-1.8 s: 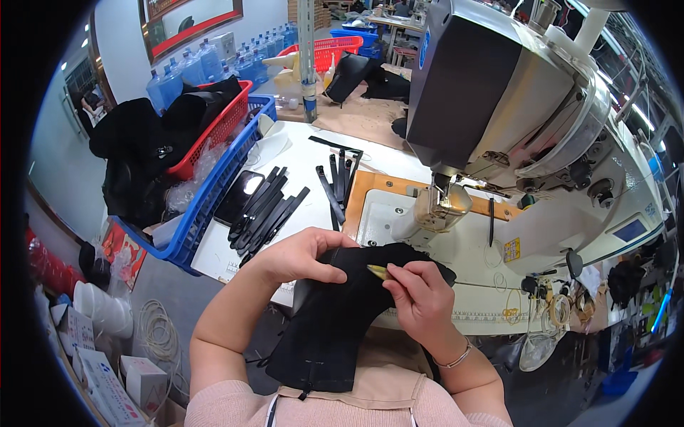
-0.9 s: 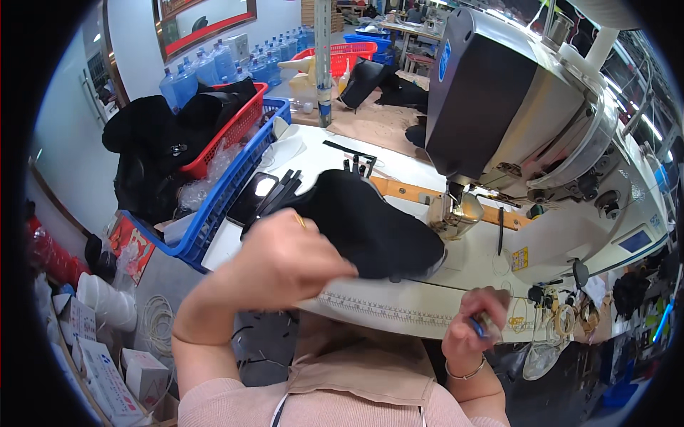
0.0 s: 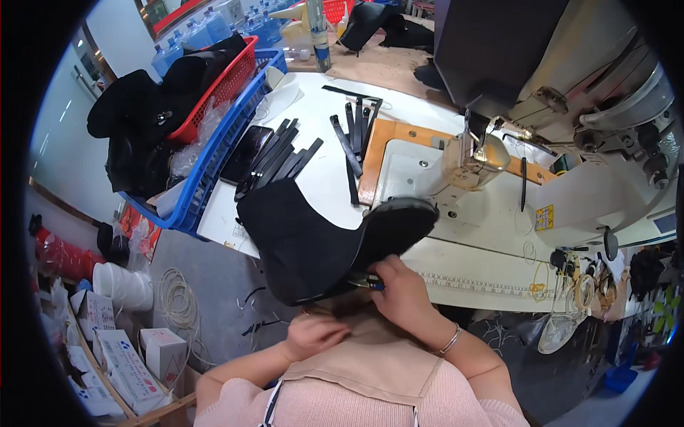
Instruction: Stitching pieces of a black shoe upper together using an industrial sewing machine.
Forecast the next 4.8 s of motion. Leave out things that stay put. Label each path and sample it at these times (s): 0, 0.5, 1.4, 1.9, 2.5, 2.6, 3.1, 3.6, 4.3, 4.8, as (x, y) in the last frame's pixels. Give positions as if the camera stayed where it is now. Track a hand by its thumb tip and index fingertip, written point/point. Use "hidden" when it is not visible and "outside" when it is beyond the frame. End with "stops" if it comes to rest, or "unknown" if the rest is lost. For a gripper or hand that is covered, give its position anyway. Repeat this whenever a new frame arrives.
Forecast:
black shoe upper: (326, 248) (325, 231) (345, 220) (345, 220) (344, 220) (343, 220) (343, 218) (341, 219) (373, 230) (389, 249)
thread snips: (367, 283) (359, 273) (388, 270) (399, 274) (389, 268) (390, 270) (391, 265) (384, 253) (496, 230) (480, 263)
left hand: (346, 331)/(341, 322) (332, 278)/(336, 273) (362, 269)/(356, 252) (363, 269)/(353, 249) (363, 269)/(356, 251) (362, 269)/(355, 251) (360, 264)/(354, 247) (360, 267)/(354, 250) (321, 242)/(289, 201) (385, 228)/(379, 190)
right hand: (374, 289)/(372, 273) (365, 278)/(365, 268) (389, 274)/(396, 263) (399, 276)/(404, 265) (386, 271)/(393, 261) (390, 270)/(397, 261) (391, 269)/(400, 259) (386, 259)/(390, 250) (476, 213)/(436, 201) (465, 256)/(480, 244)

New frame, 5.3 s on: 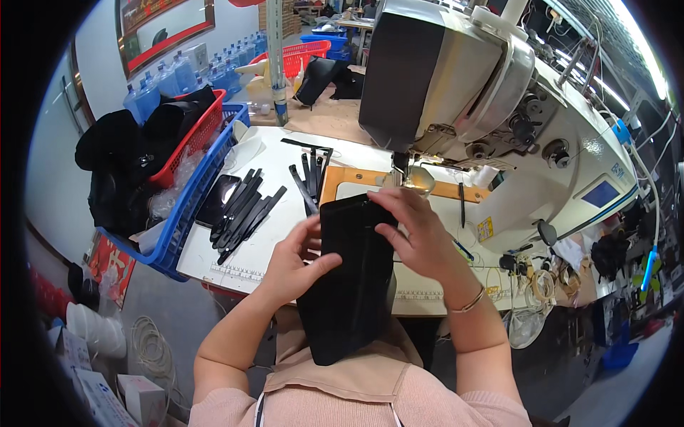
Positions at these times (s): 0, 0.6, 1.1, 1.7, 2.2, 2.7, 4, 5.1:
black shoe upper: (347, 278) (348, 281) (345, 296) (350, 307) (371, 282) (364, 312) (321, 293) (323, 299)
long black strap: (308, 214) (308, 214) (308, 214) (308, 214) (308, 214) (308, 214) (292, 253) (265, 221)
left hand: (338, 259)/(327, 217) (356, 219)/(353, 219) (383, 250)/(390, 245) (402, 270)/(408, 260) (368, 327)/(368, 320) (268, 187)/(266, 183) (341, 226)/(336, 226) (345, 235)/(334, 234)
right hand: (384, 227)/(374, 197) (392, 237)/(388, 199) (398, 235)/(394, 209) (408, 238)/(414, 253) (404, 244)/(416, 234) (412, 291)/(411, 277) (360, 237)/(355, 222) (360, 241)/(354, 232)

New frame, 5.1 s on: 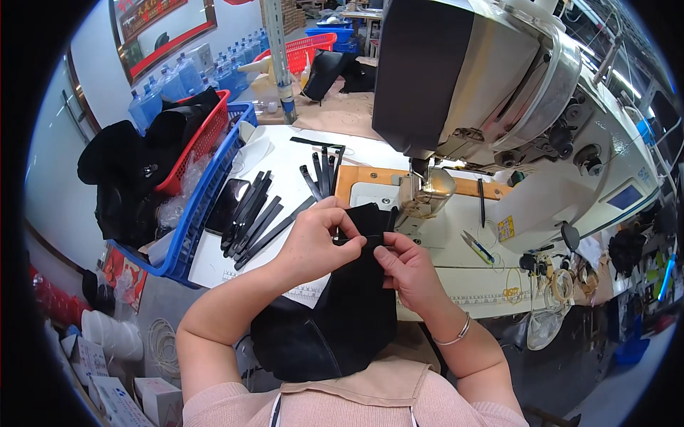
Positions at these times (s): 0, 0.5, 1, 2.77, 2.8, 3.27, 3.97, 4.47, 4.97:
black shoe upper: (340, 310) (342, 312) (346, 307) (370, 258) (370, 258) (373, 256) (384, 254) (387, 261) (382, 269)
left hand: (361, 243)/(349, 242) (361, 250)/(352, 234) (379, 239)/(378, 233) unknown
right hand: (377, 249)/(370, 237) (377, 248)/(372, 249) (389, 240)/(384, 241) (409, 224)/(403, 218) (408, 225)/(403, 218) (411, 232)/(409, 217) (560, 248)/(565, 237) stops

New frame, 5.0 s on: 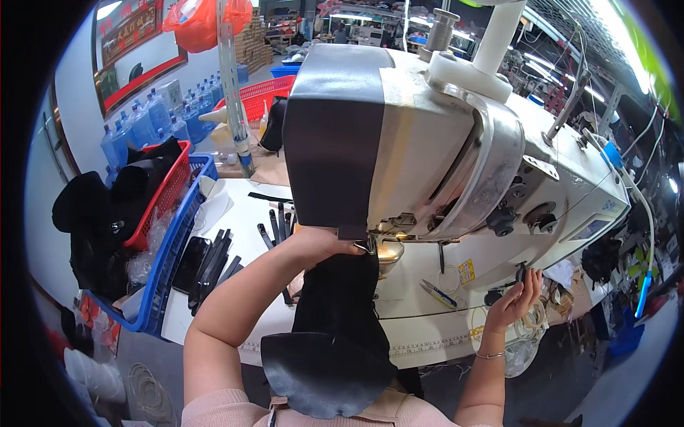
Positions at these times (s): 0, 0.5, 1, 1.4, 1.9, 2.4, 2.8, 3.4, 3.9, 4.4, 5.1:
black shoe upper: (331, 336) (330, 333) (331, 330) (328, 334) (337, 339) (337, 339) (337, 339) (356, 331) (349, 315) (346, 312) (340, 310)
thread snips: (438, 294) (438, 294) (435, 292) (433, 292) (419, 257) (434, 235) (403, 250) hidden hidden hidden (429, 298)
metal bobbin cover: (390, 252) (390, 252) (393, 247) (410, 257) stops
small metal bobbin: hidden hidden hidden (385, 247) (385, 247) (385, 247) (385, 247) (383, 248) (382, 252) (380, 252) (424, 308)
left hand: (361, 251)/(366, 229) (362, 253)/(367, 229) (341, 264)/(343, 255) (342, 271)/(337, 249) (296, 277)/(293, 269) (257, 292)/(257, 290) (283, 303)/(278, 299) (338, 335)/(341, 334) (369, 316)/(371, 309) (378, 319)/(378, 308) (402, 313)/(405, 309)
right hand: (523, 282)/(530, 269) (512, 285)/(528, 277) (379, 266)/(384, 235) (438, 300)/(444, 284) (424, 267)/(427, 252) (411, 259)/(409, 253) (398, 260)/(405, 249) (402, 258)/(390, 244) (397, 255)/(390, 242) (397, 261)/(386, 247) (419, 302)/(423, 299)

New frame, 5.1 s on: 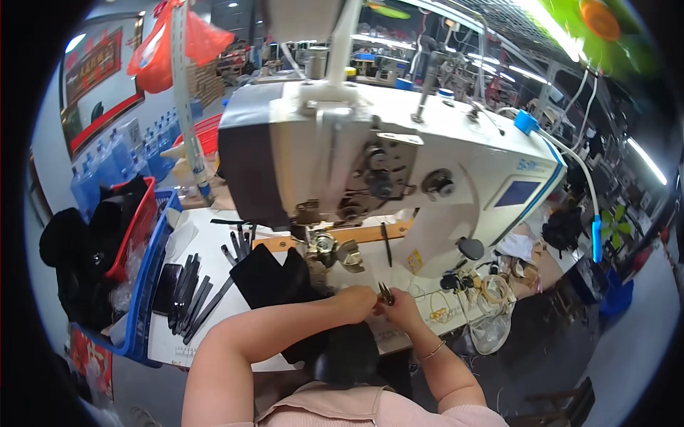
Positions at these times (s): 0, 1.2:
thread snips: (386, 295) (464, 268)
small metal bobbin: (378, 302) (466, 263)
left hand: (363, 312)/(366, 309) (412, 183)/(414, 178)
right hand: (376, 300)/(380, 297) (426, 259)/(444, 241)

